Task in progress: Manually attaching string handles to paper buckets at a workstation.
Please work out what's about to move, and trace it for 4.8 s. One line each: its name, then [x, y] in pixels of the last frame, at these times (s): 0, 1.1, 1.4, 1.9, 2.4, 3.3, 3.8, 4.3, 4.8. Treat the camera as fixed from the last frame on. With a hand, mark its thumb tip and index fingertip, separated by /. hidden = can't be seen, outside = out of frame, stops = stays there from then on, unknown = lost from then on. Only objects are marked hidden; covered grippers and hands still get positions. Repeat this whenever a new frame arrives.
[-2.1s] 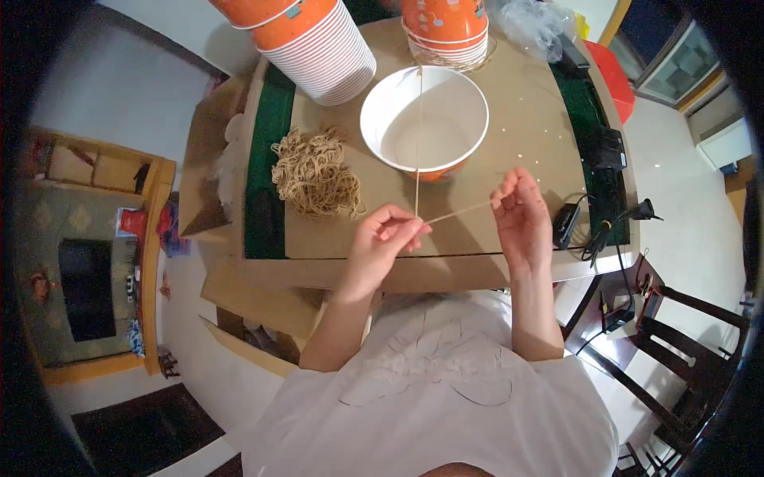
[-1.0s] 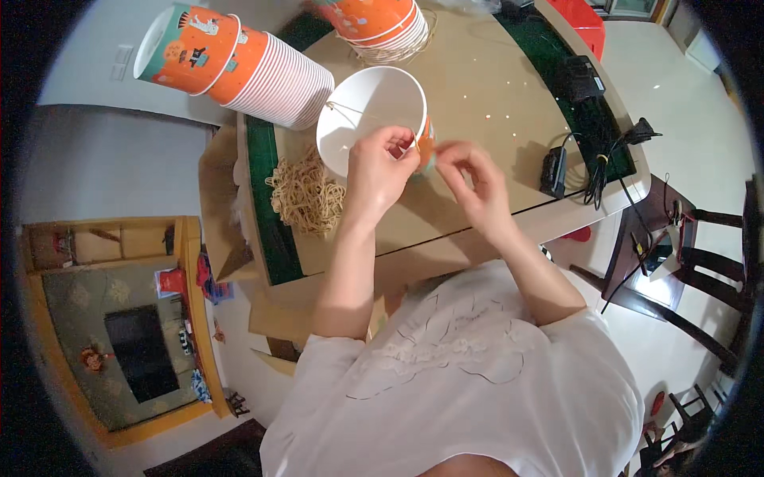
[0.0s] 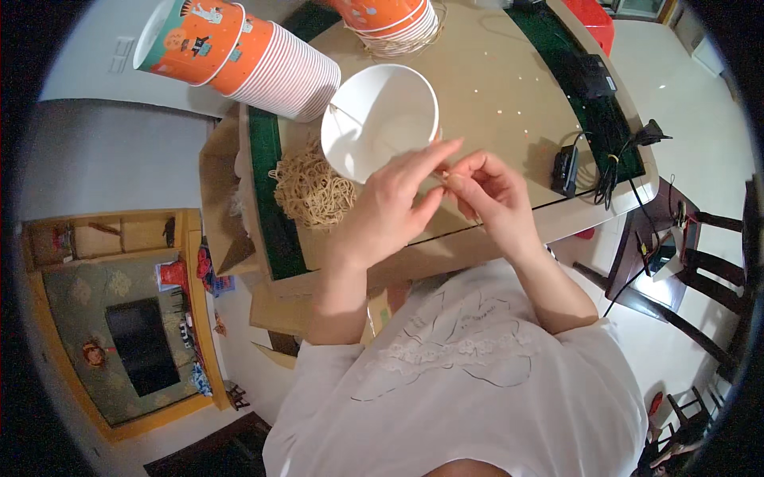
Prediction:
orange paper bucket: [381, 122] [400, 126] [400, 126] [399, 124] [400, 128] [404, 124] [394, 114] [391, 114] [396, 111]
piece of tan string: [356, 126] [368, 162] [367, 150] [360, 141] [360, 142] [449, 142] [365, 116] stops
left hand: [434, 186]/[453, 137] [433, 180]/[428, 183] [434, 159]/[432, 154] [431, 149]/[439, 129] [438, 152]/[440, 145] [366, 111]/[364, 94] [451, 157]/[439, 144] [438, 134]/[429, 137] [423, 143]/[430, 140]
right hand: [454, 179]/[449, 177] [442, 196]/[444, 191] [458, 175]/[460, 171] [457, 146]/[457, 142] [455, 154]/[457, 149] [450, 133]/[450, 125] [453, 133]/[454, 129] [454, 136]/[454, 133] [454, 120]/[454, 116]

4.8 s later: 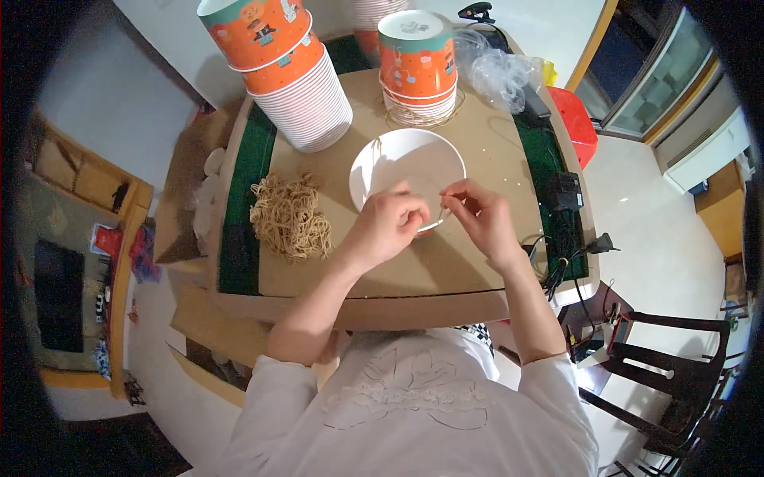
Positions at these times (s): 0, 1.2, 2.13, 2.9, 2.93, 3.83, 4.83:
piece of tan string: [377, 167] [368, 172] [371, 178] [376, 183] [376, 183] [384, 164] [371, 179]
left hand: [417, 213]/[424, 212] [429, 208]/[431, 209] [429, 216]/[430, 211] [425, 216]/[428, 210] [425, 216]/[429, 210] [416, 206]/[415, 197] [410, 218]/[410, 213]
right hand: [448, 201]/[448, 197] [439, 215]/[436, 203] [440, 218]/[439, 213] [439, 216]/[440, 213] [439, 216]/[440, 213] [432, 222]/[435, 215] [434, 225]/[437, 219]

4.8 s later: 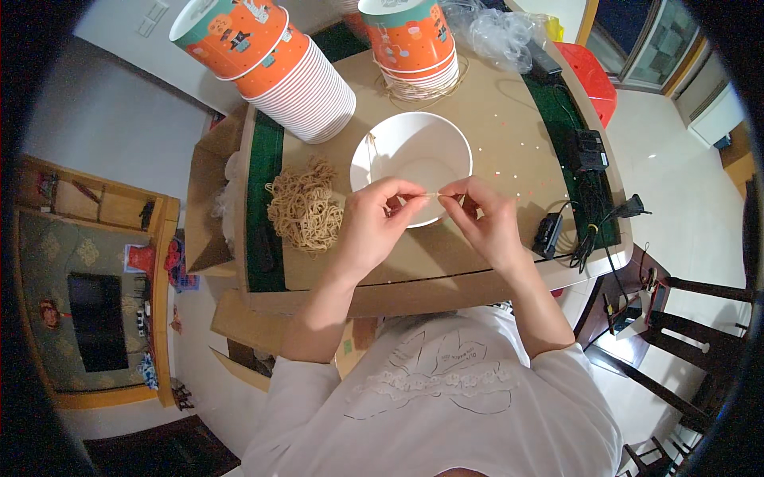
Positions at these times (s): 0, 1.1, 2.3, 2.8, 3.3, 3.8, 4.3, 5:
orange paper bucket: [412, 167] [408, 174] [424, 201] [436, 229] [453, 234] [470, 241] [483, 231] [544, 83]
piece of tan string: [372, 163] [424, 196] [409, 198] [420, 180] [428, 177] [408, 248] [412, 197] hidden
left hand: [419, 199]/[419, 193] [405, 187]/[413, 195] [355, 181]/[349, 160] [384, 188]/[394, 190] [405, 200]/[412, 193] [413, 198]/[423, 202] [393, 150]/[426, 167] [410, 200]/[417, 176]
right hand: [446, 202]/[448, 195] [452, 218]/[452, 206] [473, 217]/[475, 209] [483, 176]/[479, 176] [478, 172]/[481, 190] [485, 223]/[467, 194] [487, 192]/[472, 175] outside

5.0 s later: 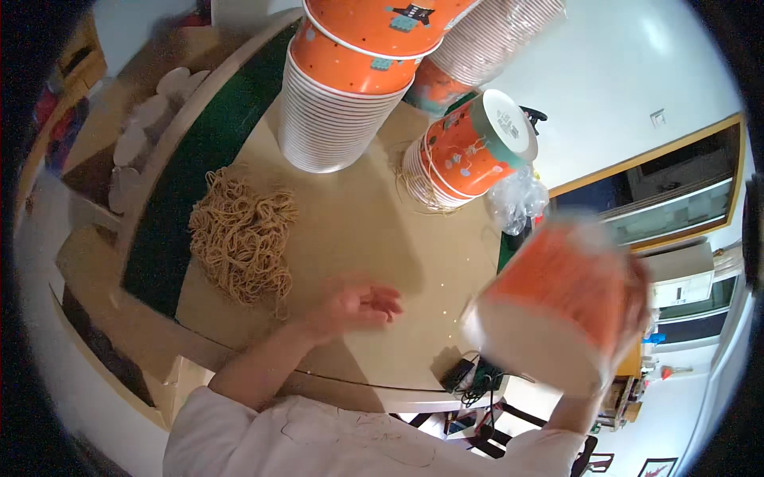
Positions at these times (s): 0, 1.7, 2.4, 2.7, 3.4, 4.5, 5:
orange paper bucket: [555, 305] [483, 154] stops
orange paper bucket: [388, 21] outside [257, 284] [242, 285] [391, 329] stops
left hand: [386, 320]/[400, 296] [391, 320]/[401, 310] [195, 309]/[200, 282] [164, 301]/[162, 276] [254, 278]/[250, 265] [227, 208]/[224, 204] [250, 254]/[240, 247]

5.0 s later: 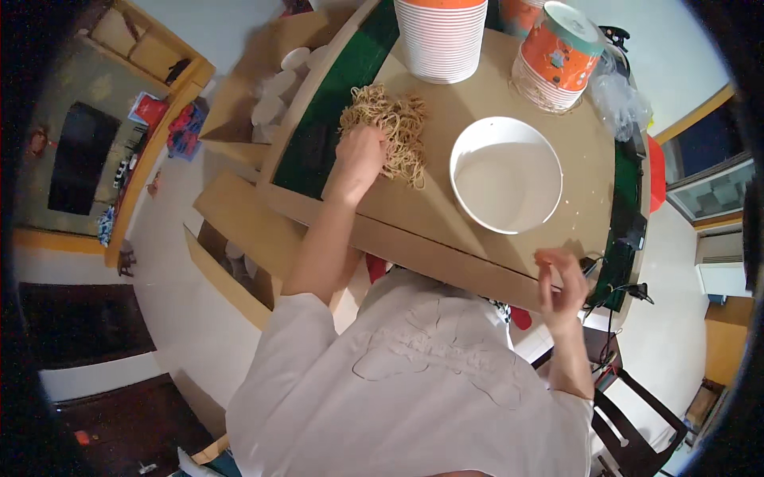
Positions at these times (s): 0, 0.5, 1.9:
piece of tan string: hidden [353, 24] [500, 230]
left hand: [387, 144]/[379, 140] outside [501, 235]/[505, 224]
right hand: [546, 269]/[544, 256] [691, 165]/[686, 147] [545, 293]/[548, 291]

